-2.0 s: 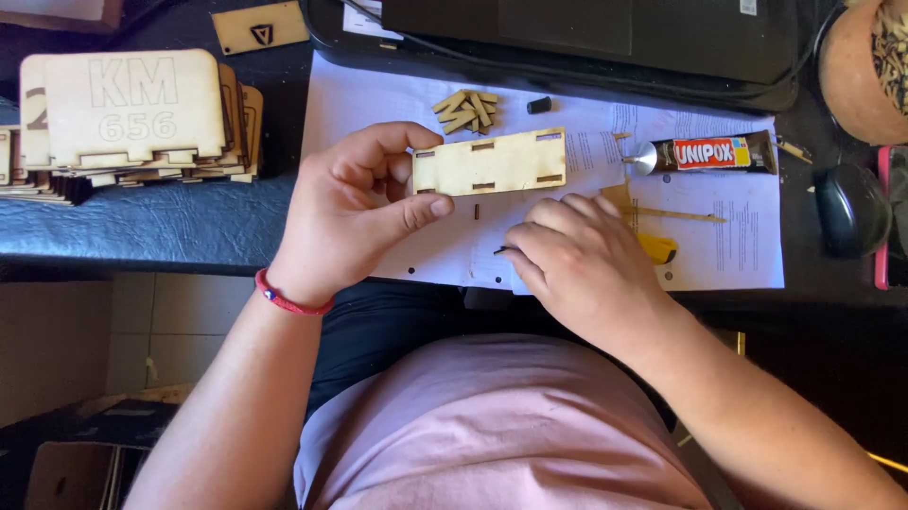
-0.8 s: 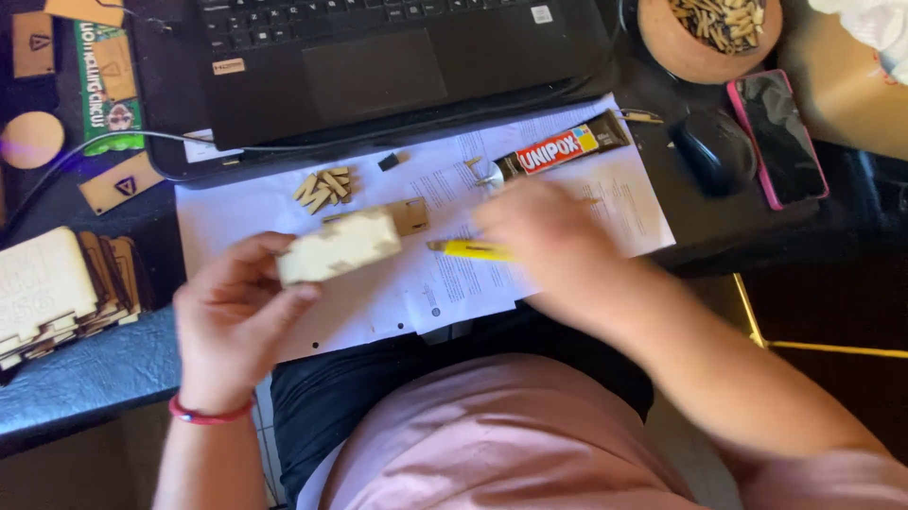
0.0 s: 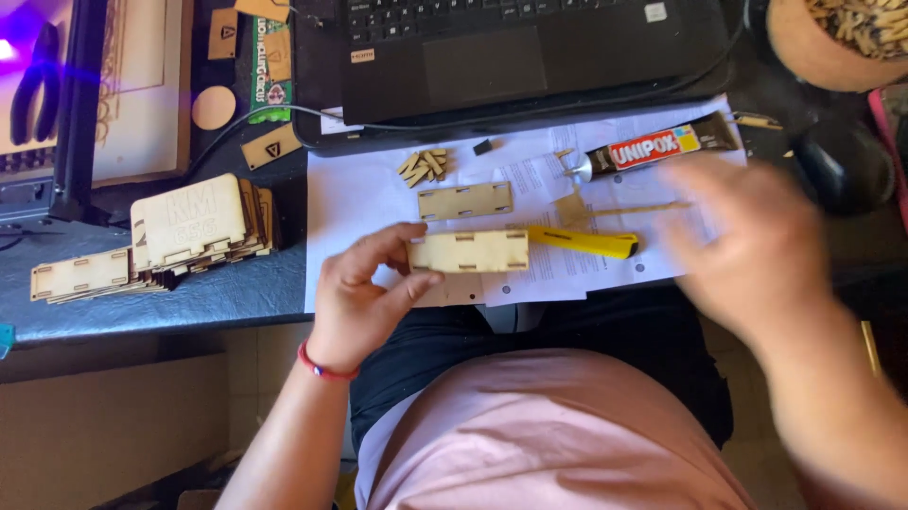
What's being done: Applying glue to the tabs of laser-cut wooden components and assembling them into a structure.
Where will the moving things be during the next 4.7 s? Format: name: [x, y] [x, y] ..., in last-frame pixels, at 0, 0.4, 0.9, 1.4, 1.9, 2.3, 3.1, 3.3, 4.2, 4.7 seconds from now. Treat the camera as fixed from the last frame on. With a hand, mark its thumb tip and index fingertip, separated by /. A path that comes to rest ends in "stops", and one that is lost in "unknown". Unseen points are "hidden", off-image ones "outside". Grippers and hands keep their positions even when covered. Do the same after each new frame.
slotted rectangular wooden panel: [468, 252] [492, 319] [506, 315] [506, 315] [498, 287] [463, 259] [482, 255] [492, 253] stops
thin wooden applicator stick: [636, 208] [636, 208] [636, 208] [636, 208] [636, 208] [636, 208] [636, 208] [636, 208] [615, 199] [614, 201]
yellow utility knife: [577, 241] [577, 241] [577, 241] [577, 241] [577, 241] [577, 241] [612, 248] [620, 248] stops
left hand: [438, 278]/[420, 234] [457, 342]/[472, 313] [454, 343]/[459, 346] [454, 329]/[450, 329] [455, 306]/[447, 269] [423, 257]/[424, 268] [451, 275]/[438, 260] [462, 269]/[452, 255] [457, 256]/[449, 250] [457, 259]/[448, 253]
right hand: [671, 209]/[667, 169] [536, 320]/[528, 306] [562, 286]/[566, 302] [558, 325]/[571, 354] [557, 264]/[537, 255] [556, 253]/[553, 237] [621, 260]/[617, 237] [653, 230]/[648, 211] [633, 199]/[628, 217] [636, 197]/[628, 217]

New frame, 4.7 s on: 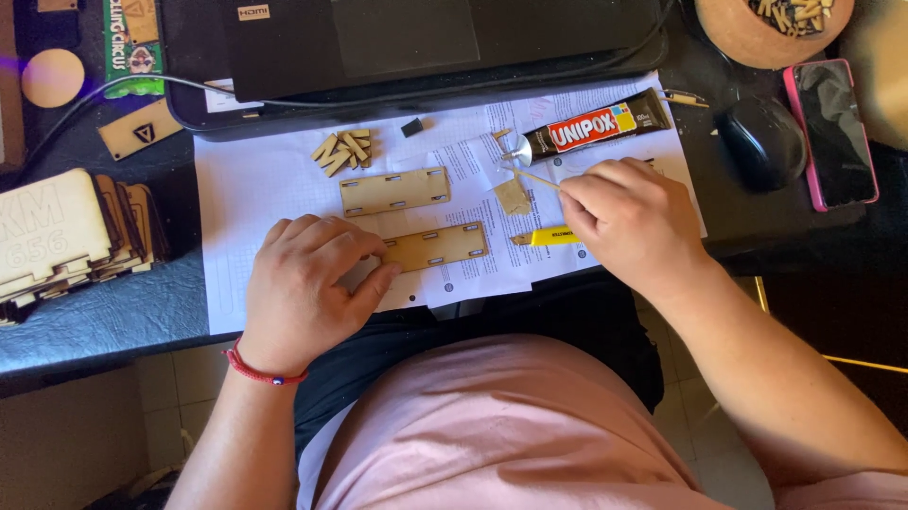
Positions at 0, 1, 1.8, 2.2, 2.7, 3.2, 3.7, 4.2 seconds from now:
slotted rectangular wooden panel: [431, 248] [431, 247] [431, 247] [430, 247] [432, 247] [430, 245] [408, 189] [411, 189]
thin wooden applicator stick: [555, 187] [547, 176] [548, 184] [546, 189] [538, 197] [553, 190] [520, 220] [486, 214]
left hand: [390, 259]/[379, 253] [390, 259]/[382, 254] [388, 259]/[381, 254] [389, 258]/[381, 255] [397, 267]/[385, 240] [405, 272]/[390, 235] [391, 233]/[385, 212] [380, 232]/[393, 218]
right hand: [577, 182]/[569, 204] [560, 178]/[557, 183] [565, 191]/[556, 194] [566, 195]/[554, 194] [563, 193]/[544, 204] [575, 188]/[558, 213] [544, 230]/[526, 239] [500, 212]/[494, 217]

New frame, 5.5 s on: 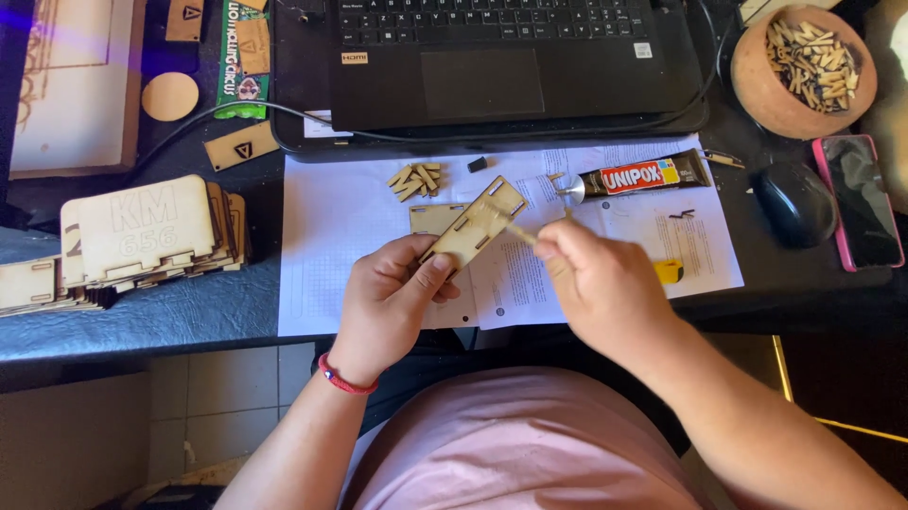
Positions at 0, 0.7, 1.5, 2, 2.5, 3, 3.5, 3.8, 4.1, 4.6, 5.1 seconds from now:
slotted rectangular wooden panel: [472, 228] [476, 229] [474, 231] [482, 245] [483, 253] [486, 256] [483, 252] [486, 248] [484, 245] stops
thin wooden applicator stick: [533, 241] [541, 246] [545, 256] [578, 222] [581, 225] [577, 232] [560, 254] [578, 244] [573, 243] [546, 264] [536, 264]
left hand: [443, 257]/[455, 249] [443, 259]/[454, 250] [442, 258]/[455, 251] [440, 258]/[459, 257] [445, 263]/[456, 271] [448, 267]/[459, 275] [444, 262]/[463, 261] [445, 262]/[462, 260] stops
right hand: [539, 250]/[537, 251] [546, 252]/[543, 251] [553, 262]/[543, 269] [598, 209]/[586, 220] [591, 225]/[626, 224] [587, 229]/[626, 236] [573, 246]/[579, 267] [587, 243]/[584, 259] [592, 246]/[585, 251] [559, 263]/[555, 287] [545, 267]/[541, 282]

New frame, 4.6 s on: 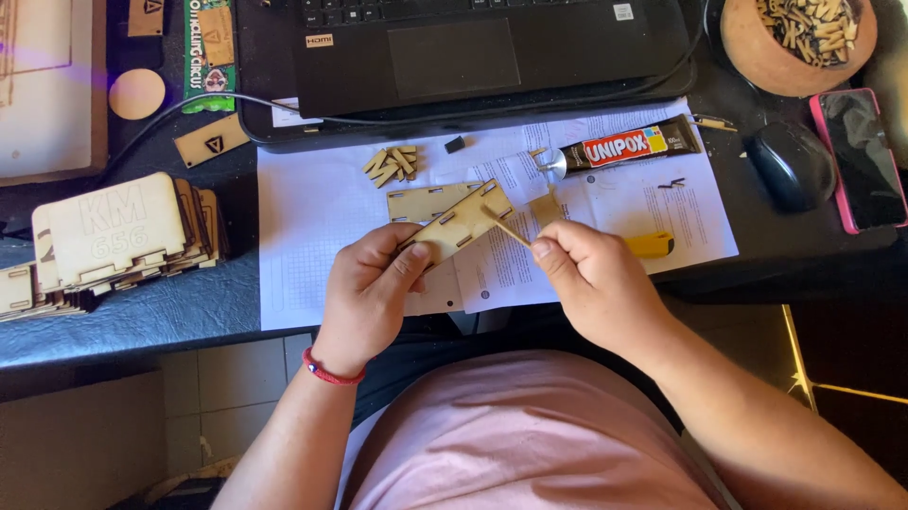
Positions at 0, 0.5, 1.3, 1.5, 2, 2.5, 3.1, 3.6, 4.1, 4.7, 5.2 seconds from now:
slotted rectangular wooden panel: [458, 224] [460, 222] [456, 214] [453, 209] [447, 203] [443, 196] [439, 192] [420, 182] [446, 182] [486, 190] [487, 191]
thin wooden applicator stick: [528, 244] [518, 244] [511, 242] [506, 247] [491, 239] [490, 251] [483, 240] [574, 220] [579, 212] [570, 201] [572, 199]
left hand: [417, 245]/[436, 241] [420, 245]/[437, 239] [421, 243]/[433, 233] [419, 241]/[431, 231] [412, 242]/[428, 228] [407, 241]/[421, 220] [406, 238]/[418, 219] [393, 237]/[405, 218] [418, 229]/[436, 222] [442, 225]/[452, 219] [441, 227]/[451, 221]
right hand: [540, 242]/[538, 267] [527, 246]/[524, 263] [518, 246]/[524, 255] [512, 251]/[519, 259] [494, 240]/[501, 250] [501, 251]/[508, 263] [496, 242]/[497, 250] [586, 232]/[586, 221] [587, 216]/[590, 214] [583, 204]/[581, 209] [586, 204]/[583, 210]

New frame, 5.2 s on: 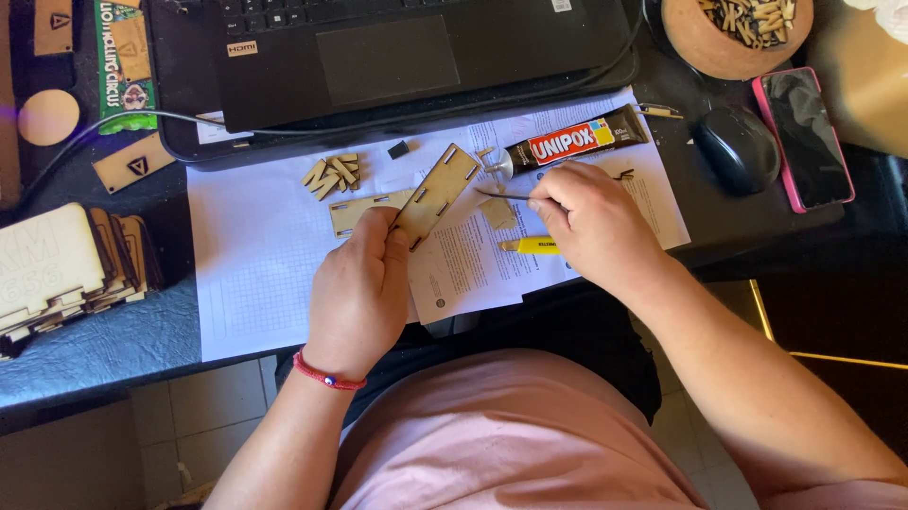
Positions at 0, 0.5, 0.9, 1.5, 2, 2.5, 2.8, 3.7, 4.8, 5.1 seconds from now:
slotted rectangular wooden panel: [436, 195] [435, 198] [435, 197] [430, 194] [423, 203] [433, 233] [434, 237] [439, 241] [402, 266] [406, 266]
thin wooden applicator stick: [525, 197] [530, 190] [532, 191] [559, 205] [537, 254] [478, 267] [502, 260] [506, 271] [540, 144] [533, 166]
left hand: [390, 236]/[401, 228] [392, 237]/[401, 229] [391, 236]/[399, 225] [389, 234]/[402, 223] [393, 252]/[412, 231] [410, 303]/[436, 262] [408, 307]/[439, 273] [407, 310]/[437, 277] [348, 273]/[370, 244] [356, 272]/[376, 247]
right hand: [539, 201]/[537, 207] [543, 196]/[541, 207] [540, 196]/[544, 207] [580, 208]/[577, 214] [559, 247]/[540, 253] [505, 270]/[484, 256] [515, 272]/[500, 264] [533, 264]/[509, 266] [545, 148]/[539, 151] [538, 172]/[533, 172]

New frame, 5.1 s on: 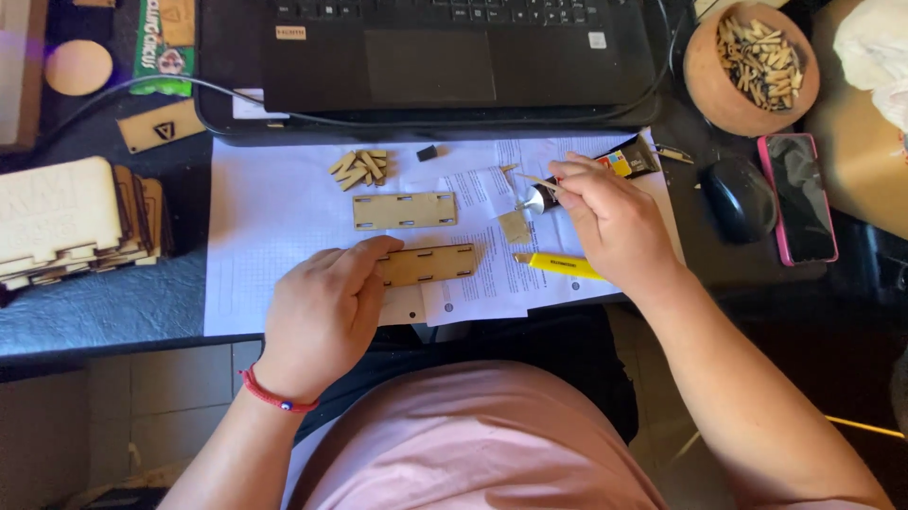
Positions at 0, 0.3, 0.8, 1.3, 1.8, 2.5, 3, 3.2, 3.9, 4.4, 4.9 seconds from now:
thin wooden applicator stick: [555, 186] [546, 178] [541, 180] [542, 180] [548, 180] [554, 221] [546, 221] [544, 222] [545, 234] [548, 226] [536, 229]
right hand: [559, 192]/[553, 192] [544, 185]/[545, 179] [540, 184]/[543, 185] [541, 187]/[544, 186] [547, 183]/[548, 180] [558, 224]/[552, 221] [556, 221]/[548, 221] [553, 226]/[546, 229] [554, 233]/[543, 236] [554, 230]/[543, 229] [546, 234]/[534, 248]

